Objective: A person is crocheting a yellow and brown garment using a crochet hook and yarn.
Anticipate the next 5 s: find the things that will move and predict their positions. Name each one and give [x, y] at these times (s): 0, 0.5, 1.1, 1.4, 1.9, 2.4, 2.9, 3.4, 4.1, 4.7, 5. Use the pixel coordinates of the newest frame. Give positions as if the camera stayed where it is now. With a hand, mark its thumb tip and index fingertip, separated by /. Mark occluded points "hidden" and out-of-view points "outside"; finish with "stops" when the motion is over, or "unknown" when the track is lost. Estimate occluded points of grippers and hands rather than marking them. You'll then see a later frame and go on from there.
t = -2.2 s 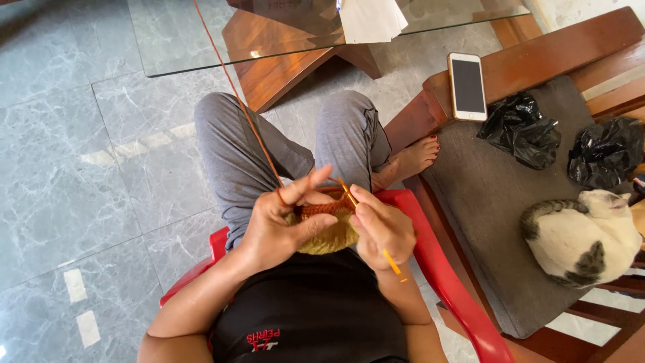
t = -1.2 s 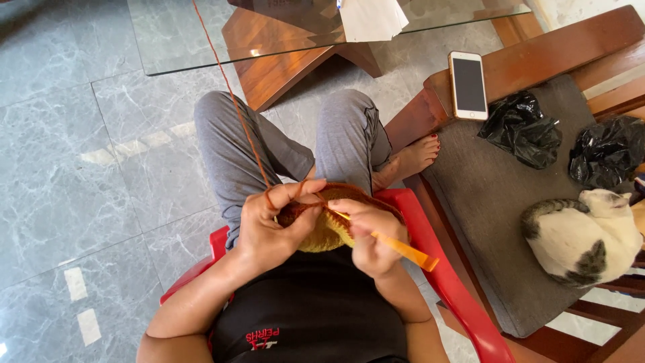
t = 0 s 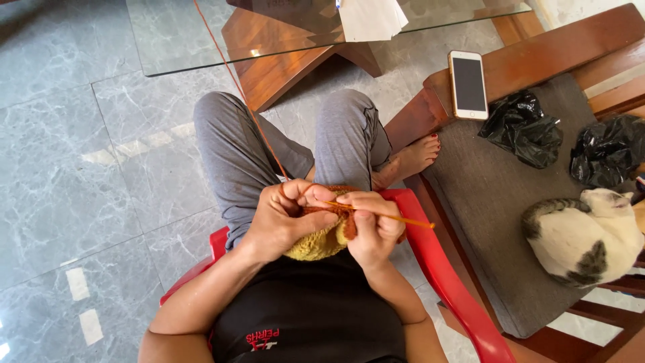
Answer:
orange crochet hook: [379, 214] [397, 209] [356, 231] [397, 233] [355, 239] [395, 230] [366, 219] [368, 212] [377, 199] [384, 204] [366, 217]
yellow and brown crochet piece: [322, 227] [333, 227] [328, 222] [331, 220] [330, 215] [329, 220] [334, 219] [327, 222] [324, 228] [319, 227] [324, 227]
left hand: [339, 221]/[333, 198] [310, 260]/[331, 163] [335, 222]/[324, 159] [327, 220]/[324, 164] [344, 231]/[328, 171] [317, 224]/[329, 188] [342, 224]/[335, 177] [337, 219]/[322, 170] [341, 218]/[304, 138] [318, 228]/[325, 158] [334, 212]/[308, 152]
right hand: [363, 208]/[357, 205] [384, 210]/[369, 209] [344, 221]/[345, 218] [386, 227]/[377, 222] [344, 227]/[344, 233] [387, 225]/[377, 223] [351, 213]/[350, 212] [349, 205]/[345, 202] [375, 197]/[362, 200] [385, 204]/[374, 204] [354, 210]/[347, 210]

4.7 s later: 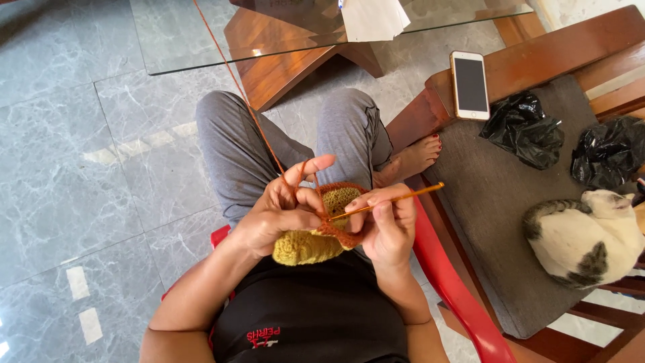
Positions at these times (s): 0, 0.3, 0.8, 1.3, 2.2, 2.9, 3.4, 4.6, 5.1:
orange crochet hook: [386, 203] [368, 216] [344, 180] [358, 189] [370, 206] [384, 192] [386, 206] [367, 208] [359, 224]
yellow and brown crochet piece: [321, 226] [326, 225] [318, 218] [337, 142] [338, 165] [331, 185] stops
brown yarn strand: [246, 101] [238, 100] [231, 98] [200, 75] [240, 98] [240, 99] [240, 98] [246, 96] [248, 99]
left hand: [319, 227]/[327, 157] [336, 210]/[310, 151] [302, 187]/[302, 178] [319, 192]/[319, 184] [326, 191]/[315, 141] [329, 205]/[327, 154] [327, 203]/[325, 164] [340, 213]/[332, 166] [335, 211]/[326, 157]
right hand: [386, 203]/[376, 203] [356, 209]/[349, 209] [312, 236]/[338, 215] [422, 155]/[412, 135] [352, 204]/[350, 195] [383, 192]/[371, 191] [377, 202]/[367, 201] [356, 201]/[349, 198] [341, 209]/[339, 208]

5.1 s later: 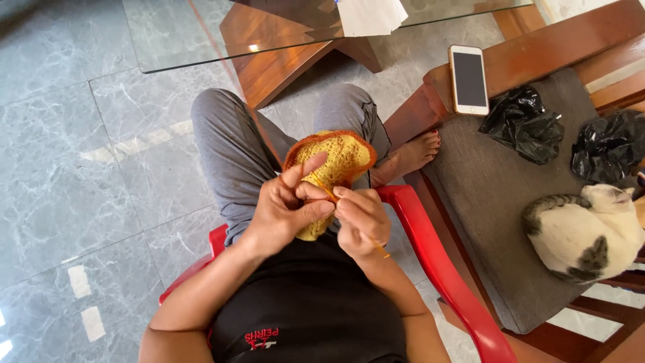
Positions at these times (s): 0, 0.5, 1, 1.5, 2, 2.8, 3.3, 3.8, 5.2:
orange crochet hook: [357, 222] [385, 216] [392, 200] [356, 230] [361, 218] [370, 207] [393, 207] [376, 220] [378, 228]
yellow and brown crochet piece: [326, 179] [327, 180] [326, 190] [326, 178] [322, 186] [325, 181] [328, 195] [324, 197] [323, 201]
brown yarn strand: [242, 96] [238, 97] [213, 86] [238, 94] [238, 99] [235, 96] [240, 97] [236, 96] [230, 96]
left hand: [333, 209]/[323, 155] [332, 210]/[328, 191] [302, 203]/[280, 212] [338, 217]/[317, 160] [321, 212]/[315, 151] [338, 212]/[329, 163] [319, 231]/[324, 169] [330, 216]/[321, 159] [329, 217]/[322, 165]
right hand: [338, 207]/[336, 207] [376, 209]/[367, 211] [386, 201]/[375, 202] [334, 208]/[334, 210] [341, 217]/[346, 214] [361, 205]/[357, 203] [386, 205]/[385, 204] [363, 213]/[363, 213] [358, 206]/[358, 212]

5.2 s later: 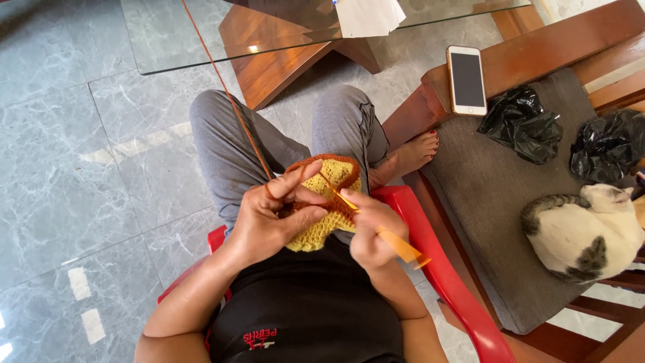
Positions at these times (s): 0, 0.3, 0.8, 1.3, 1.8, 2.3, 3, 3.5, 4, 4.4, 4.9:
orange crochet hook: [378, 228] [369, 214] [392, 206] [373, 247] [346, 229] [381, 243] [387, 203] [366, 228] [357, 220] [390, 236] [352, 225]
yellow and brown crochet piece: [322, 201] [319, 202] [321, 203] [323, 198] [324, 196] [323, 199] [321, 202] [322, 199] [313, 198] [308, 197] [308, 195]
left hand: [328, 217]/[321, 164] [332, 230]/[330, 169] [322, 223]/[325, 180] [323, 212]/[322, 181] [324, 212]/[322, 175] [319, 210]/[315, 188] [317, 205]/[315, 202] [332, 216]/[315, 156] [326, 212]/[318, 154] [315, 213]/[316, 171] [336, 217]/[326, 163]
right hand: [358, 205]/[358, 212] [360, 208]/[365, 206] [387, 207]/[384, 204] [348, 228]/[353, 231] [334, 216]/[334, 223] [366, 236]/[373, 233] [376, 203]/[380, 203] [351, 221]/[359, 217] [347, 215]/[352, 216] [378, 230]/[380, 231] [336, 211]/[342, 217]

